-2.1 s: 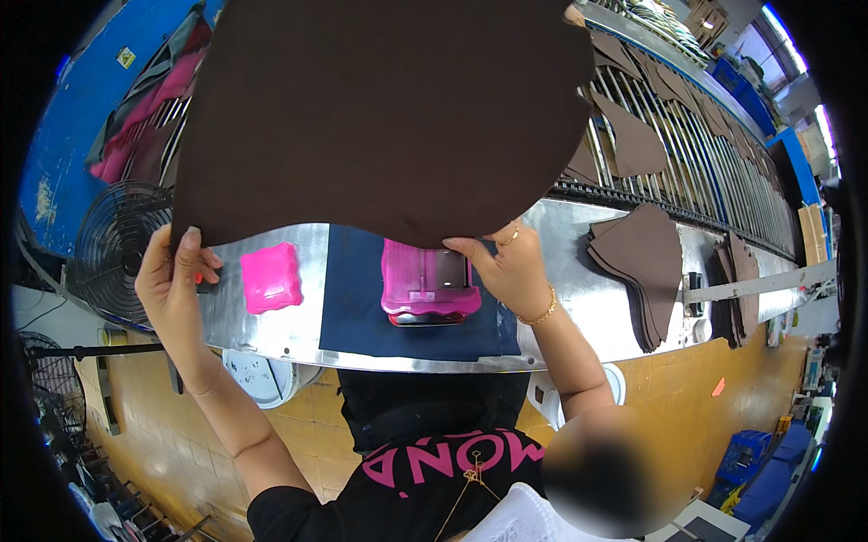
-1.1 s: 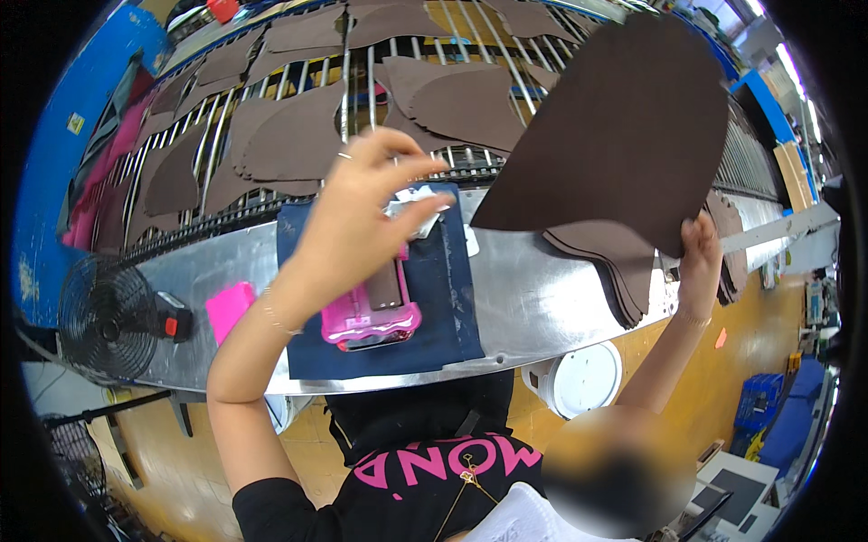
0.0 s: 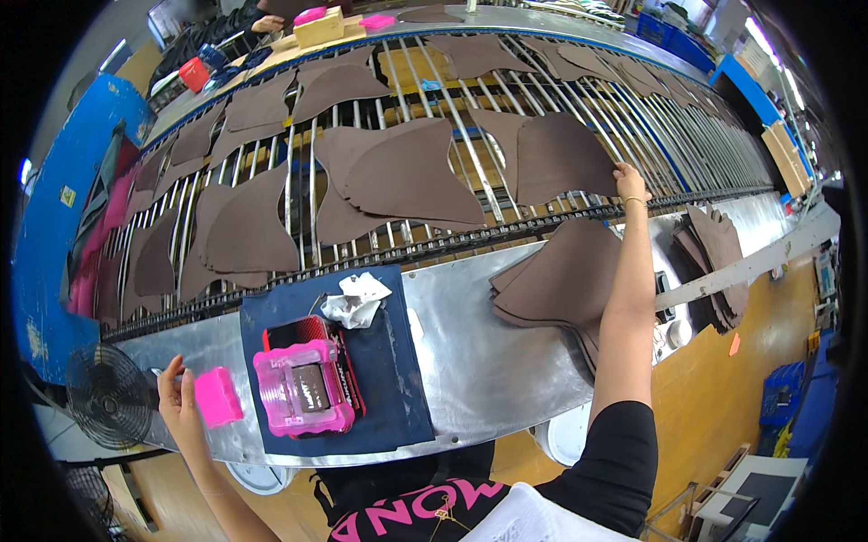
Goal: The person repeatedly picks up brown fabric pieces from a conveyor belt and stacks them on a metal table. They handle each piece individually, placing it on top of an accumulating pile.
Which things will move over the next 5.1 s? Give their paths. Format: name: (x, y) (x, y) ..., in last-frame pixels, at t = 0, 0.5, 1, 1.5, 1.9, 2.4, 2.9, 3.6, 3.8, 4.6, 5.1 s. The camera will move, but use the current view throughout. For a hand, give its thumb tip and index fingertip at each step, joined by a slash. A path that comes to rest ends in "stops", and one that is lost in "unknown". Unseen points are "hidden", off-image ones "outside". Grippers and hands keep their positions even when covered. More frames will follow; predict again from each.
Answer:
brown scalloped fabric piece: (560, 159) (544, 165) stops
brown scalloped fabric piece: (566, 274) (566, 274) (580, 279) (470, 201) (244, 250) (209, 274) (384, 346) (575, 331) (597, 294) (511, 129) (495, 144)
left hand: (184, 380)/(178, 363) (191, 358)/(187, 339) (197, 374)/(198, 360) (216, 352)/(213, 325) (131, 375)/(139, 365) (139, 393)/(140, 383) (241, 381)/(241, 375) (435, 258)/(442, 258) (493, 189)/(496, 179) (146, 348)/(130, 323) (176, 366)/(166, 347)
right hand: (607, 171)/(609, 163) (623, 285)/(638, 279) (614, 314)/(634, 307) (560, 307)/(569, 282) (334, 359)/(336, 319) (307, 370)/(293, 351) (455, 363)/(449, 355) (652, 349)/(660, 337) (665, 333)/(664, 324) (517, 157)/(533, 158) (591, 225)/(592, 230)

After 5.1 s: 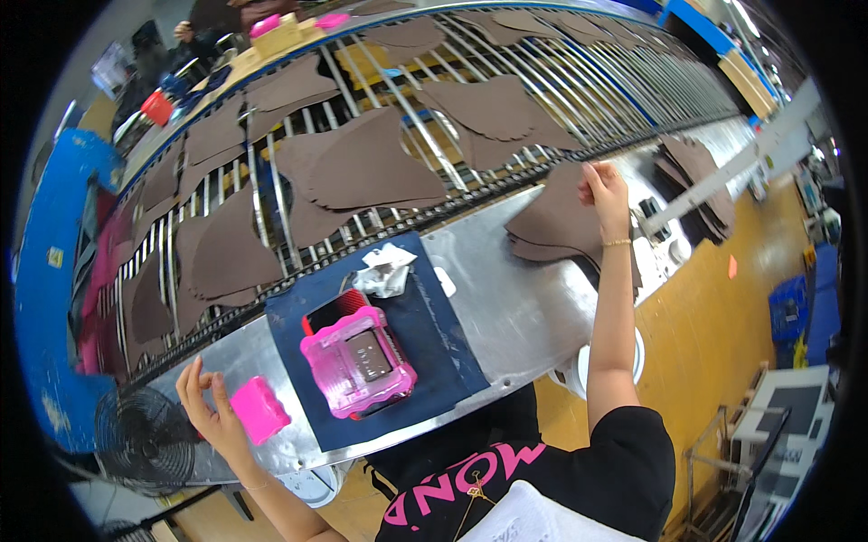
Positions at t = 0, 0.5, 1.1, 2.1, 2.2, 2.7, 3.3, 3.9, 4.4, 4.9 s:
brown scalloped fabric piece: (560, 217) (583, 216) (453, 233) (286, 327) (346, 346) (559, 273) (502, 172) (487, 104) (493, 120) (493, 120)
brown scalloped fabric piece: hidden hidden hidden (551, 254) (551, 254) (551, 254) (551, 254) (551, 254) (551, 254) (581, 219)
left hand: (213, 376)/(199, 357) (223, 369)/(217, 346) (273, 328)/(251, 296) (239, 401)/(242, 401) (264, 390)/(263, 389) (393, 338)/(383, 327) (484, 72)/(480, 68) (301, 228)/(299, 171) (210, 358)/(181, 328) (241, 340)/(213, 311)
right hand: (586, 164)/(587, 169) (618, 236)/(638, 230) (577, 226)/(580, 187) (428, 324)/(410, 321) (461, 321)/(446, 316) (616, 288)/(615, 284) (549, 207)/(561, 177) (490, 142)/(491, 135) (507, 123)/(499, 133) (613, 241)/(635, 233)

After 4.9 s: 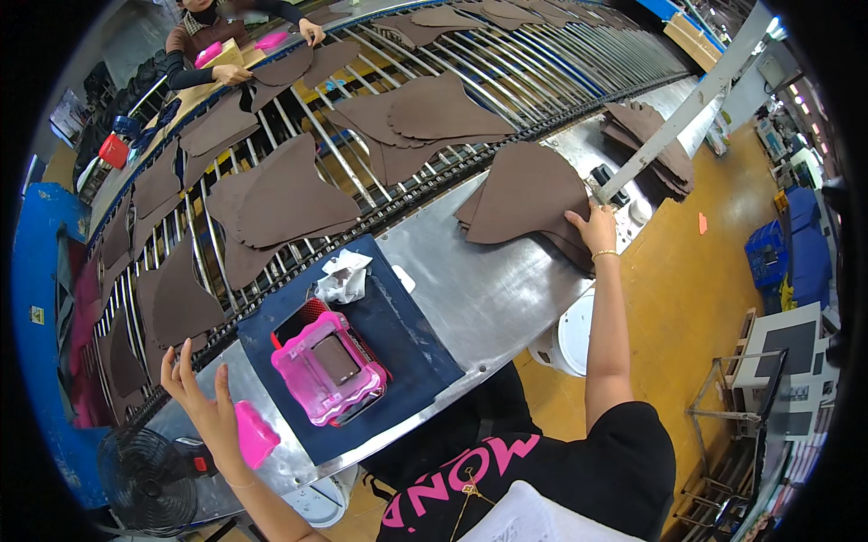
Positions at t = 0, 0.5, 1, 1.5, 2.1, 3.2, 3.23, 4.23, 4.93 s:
brown scalloped fabric piece: (529, 194) (522, 196) (230, 302) (193, 321) (430, 270) (509, 81) (509, 82) (502, 90) (502, 90)
brown scalloped fabric piece: hidden hidden (513, 202) (513, 202) (513, 202) (513, 202) (513, 202) (529, 191) (555, 199)
left hand: (217, 366)/(186, 341) (224, 385)/(192, 360) (199, 381)/(194, 361) (175, 451)/(176, 446) (311, 367)/(304, 360) (238, 420)/(233, 414) (238, 420)/(232, 414) (244, 399)/(237, 386) (246, 412)/(241, 400)
right hand: (570, 211)/(591, 201) (584, 217)/(588, 204) (409, 270)/(400, 239) (328, 340)/(320, 325) (505, 276)/(502, 269) (516, 102)/(515, 94) (516, 103)/(514, 97) (572, 217)/(595, 207) (570, 232)/(581, 208)

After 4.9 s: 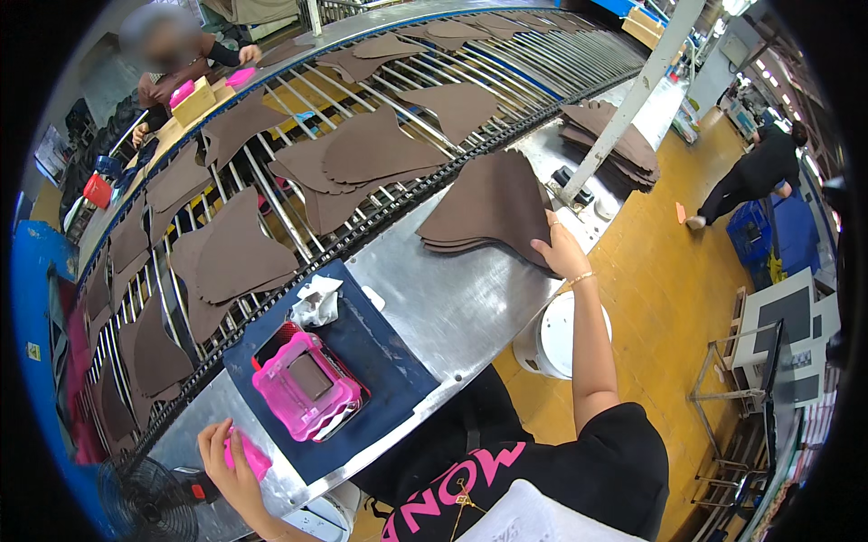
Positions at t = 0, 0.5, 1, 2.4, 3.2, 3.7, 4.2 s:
brown scalloped fabric piece: (495, 203) (254, 249) (182, 321) (405, 181) (381, 126) (433, 88) (429, 109)
left hand: (233, 439)/(228, 428) (208, 403)/(185, 363) (151, 487)/(147, 477) (356, 98)/(351, 93) (253, 96)/(228, 52) (172, 466)/(156, 455) (182, 463)/(162, 451)
right hand: (530, 237)/(539, 212) (419, 246)/(404, 214) (292, 364)/(275, 358) (563, 200)/(557, 194) (468, 130)/(467, 132) (466, 106)/(466, 102) (477, 109)/(477, 112)

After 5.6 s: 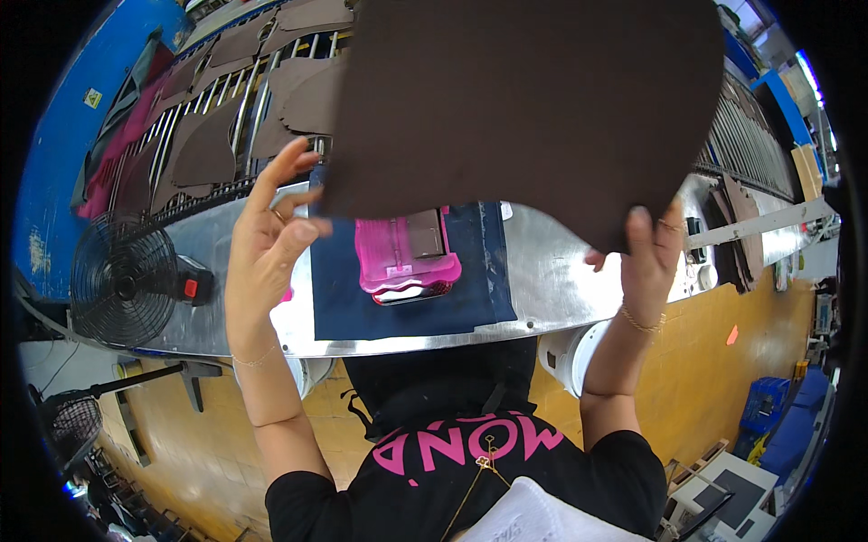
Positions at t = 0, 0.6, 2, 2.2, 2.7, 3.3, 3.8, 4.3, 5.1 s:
brown scalloped fabric piece: (529, 108) (299, 182) (658, 81) (642, 93) (619, 108) stops
brown scalloped fabric piece: hidden (632, 201) (632, 201) (632, 201) (632, 201) (636, 202) (643, 198) (474, 90) (351, 144)
left hand: (300, 195)/(305, 166) (183, 263)/(187, 260) (234, 184)/(227, 159) (207, 244)/(200, 228) (198, 250)/(192, 236) (236, 215)/(231, 197) (230, 249)/(221, 227) (284, 180)/(286, 160) (231, 245)/(234, 241)
right hand: (639, 210)/(635, 183) (433, 215)/(423, 203) (713, 126)/(712, 121) (689, 127)/(691, 121) (664, 134)/(667, 122) (652, 246)/(671, 244) (662, 248)/(677, 238) (583, 182)/(603, 144) (470, 219)/(468, 209)

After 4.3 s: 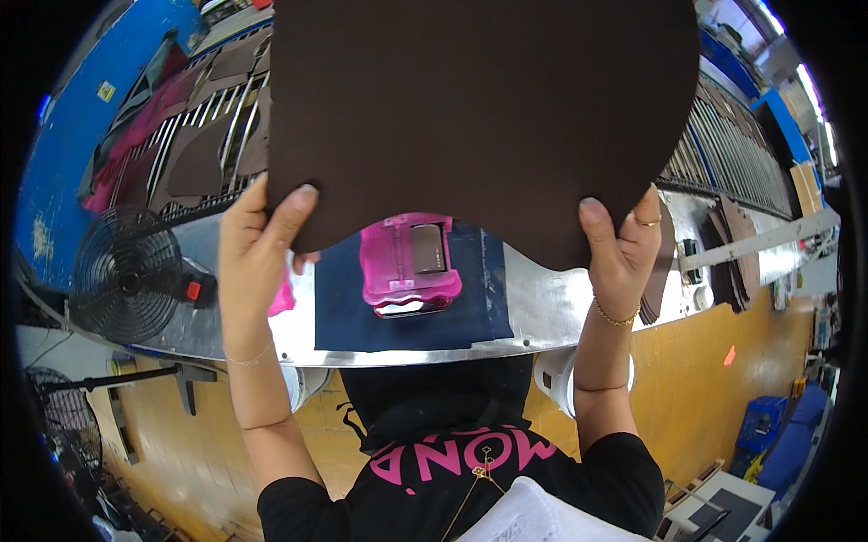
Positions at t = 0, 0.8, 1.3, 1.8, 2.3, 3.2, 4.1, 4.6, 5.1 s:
brown scalloped fabric piece: (481, 115) (364, 160) (580, 253) (657, 163) (568, 127) (626, 129) stops
brown scalloped fabric piece: hidden (644, 242) (644, 242) (644, 242) (644, 242) (644, 242) (629, 231) (644, 135) (341, 120)
left hand: (300, 190)/(301, 171) (240, 249)/(243, 245) (427, 245)/(430, 234) (586, 77)/(591, 69) (607, 68)/(632, 44) (210, 217)/(199, 188) (257, 242)/(246, 208) (331, 209)/(318, 164) (190, 231)/(197, 229)
right hand: (581, 204)/(600, 169) (472, 238)/(471, 228) (617, 276)/(618, 271) (697, 226)/(730, 218) (591, 169)/(586, 168) (628, 126)/(616, 132) (649, 277)/(666, 281) (683, 241)/(682, 223) (443, 219)/(449, 203)

